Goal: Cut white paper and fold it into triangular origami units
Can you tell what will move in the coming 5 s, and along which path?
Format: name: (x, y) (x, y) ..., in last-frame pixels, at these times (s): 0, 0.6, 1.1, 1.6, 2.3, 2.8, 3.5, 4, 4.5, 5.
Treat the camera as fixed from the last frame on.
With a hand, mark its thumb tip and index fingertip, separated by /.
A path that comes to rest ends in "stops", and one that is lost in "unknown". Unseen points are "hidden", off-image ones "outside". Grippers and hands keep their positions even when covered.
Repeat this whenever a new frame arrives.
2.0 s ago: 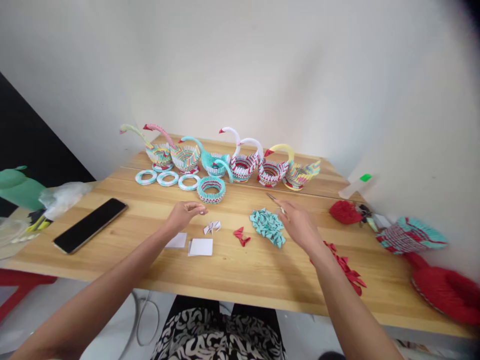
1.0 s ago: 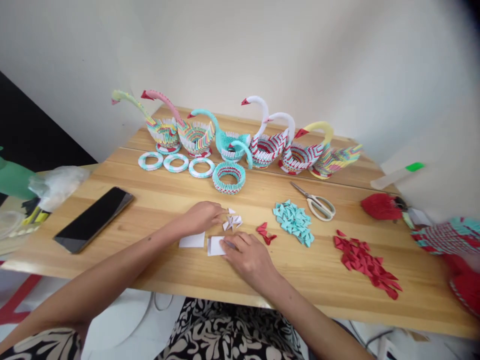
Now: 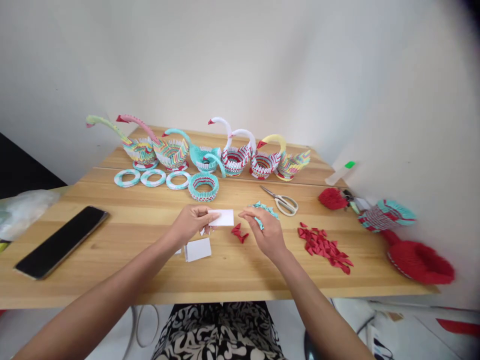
small white paper piece: (222, 217) (234, 212) (231, 213) (231, 215) (233, 215) (232, 216) (234, 213) (230, 212) (230, 216) (229, 216)
left hand: (221, 214)/(217, 225) (236, 219)/(234, 215) (230, 214)/(225, 221) (232, 215)/(228, 221) (234, 215)/(227, 227) (234, 218)/(227, 227) (232, 216)/(228, 226) (230, 212)/(224, 224) (226, 209)/(219, 220) (227, 209)/(226, 222)
right hand: (248, 218)/(241, 209) (245, 216)/(246, 219) (240, 212)/(236, 208) (241, 212)/(239, 210) (241, 212)/(238, 211) (240, 214)/(239, 218) (240, 215)/(238, 214) (241, 214)/(237, 222) (241, 219)/(235, 211) (238, 222)/(230, 225)

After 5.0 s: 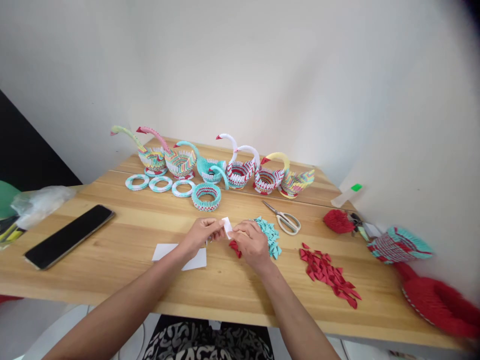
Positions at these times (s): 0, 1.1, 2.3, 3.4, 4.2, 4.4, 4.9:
left hand: (225, 220)/(223, 233) (232, 233)/(233, 235) (231, 232)/(229, 235) (234, 235)/(229, 244) (232, 234)/(225, 244) (229, 231)/(228, 237) (230, 232)/(223, 242)

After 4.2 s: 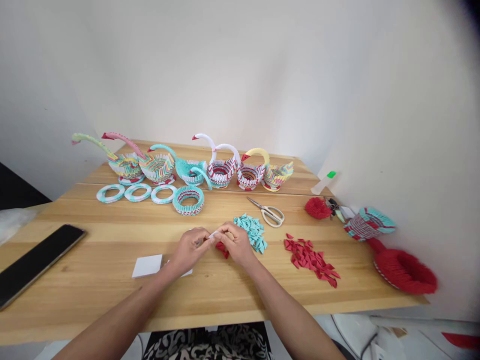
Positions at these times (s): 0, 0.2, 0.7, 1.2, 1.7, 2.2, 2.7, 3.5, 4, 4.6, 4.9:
small white paper piece: (214, 235) (216, 232) (210, 235) (210, 234) (211, 233) (213, 233) (213, 236) (212, 234) (212, 233) (207, 235) (205, 240)
left hand: (215, 237)/(209, 248) (212, 235)/(211, 240) (213, 236)/(207, 246) (213, 235)/(204, 246) (213, 233)/(208, 246) (211, 233)/(210, 241) (212, 232)/(212, 240) (211, 234)/(210, 240) (210, 234)/(208, 242) (186, 213)/(188, 208) (193, 211)/(196, 203)
right hand: (216, 234)/(215, 235) (218, 232)/(217, 235) (213, 232)/(212, 235) (212, 229)/(213, 235) (215, 229)/(215, 235) (216, 229)/(215, 234) (217, 229)/(217, 237) (216, 228)/(215, 233) (214, 230)/(213, 235) (209, 235)/(211, 241) (204, 241)/(206, 244)

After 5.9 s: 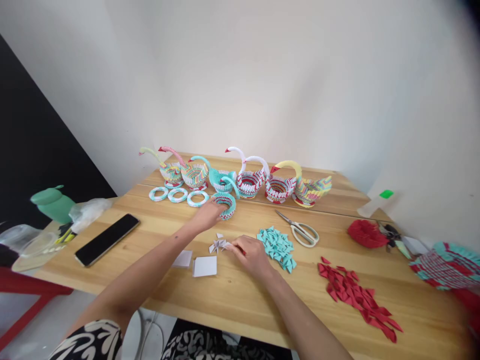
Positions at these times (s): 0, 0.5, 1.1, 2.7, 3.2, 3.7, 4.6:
small white paper piece: (226, 244) (225, 244) (225, 249) (224, 250) (224, 250) (224, 250) (240, 234)
round teal origami basket: (223, 205) (199, 192) (220, 213) (226, 214) (212, 194) (211, 196) (202, 196)
left hand: (222, 217)/(228, 212) (198, 200)/(201, 195) (217, 216)/(219, 210) (229, 227)/(229, 225) (211, 200)/(215, 197) (212, 205)/(215, 203) (192, 202)/(186, 186)
right hand: (229, 246)/(231, 249) (230, 245)/(231, 249) (228, 249)/(229, 253) (227, 250)/(227, 254) (227, 251)/(228, 254) (228, 249)/(229, 252) (228, 215)/(230, 198)

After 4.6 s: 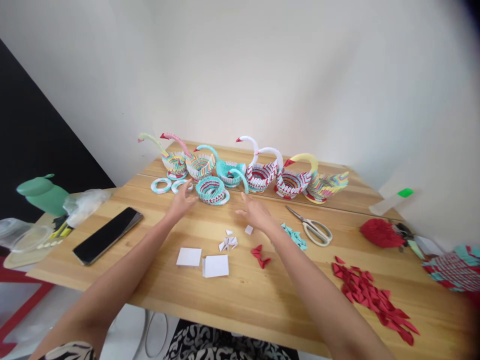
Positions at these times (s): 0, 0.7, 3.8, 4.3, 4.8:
left hand: (199, 196)/(192, 178) (209, 190)/(194, 170) (189, 183)/(191, 181) (197, 189)/(191, 179) unknown
right hand: (238, 211)/(240, 193) (220, 203)/(225, 184) (228, 198)/(235, 189) (231, 201)/(238, 187) (230, 205)/(233, 188)

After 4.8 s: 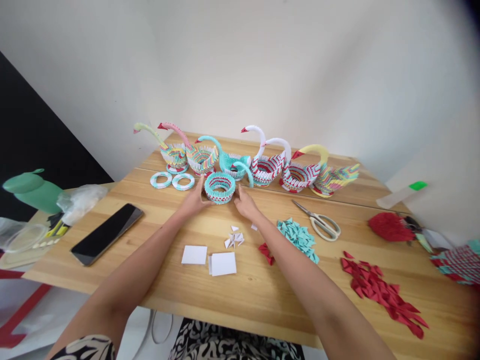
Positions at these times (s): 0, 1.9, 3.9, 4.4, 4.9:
right hand: (235, 200)/(237, 182) (243, 209)/(242, 190) outside unknown

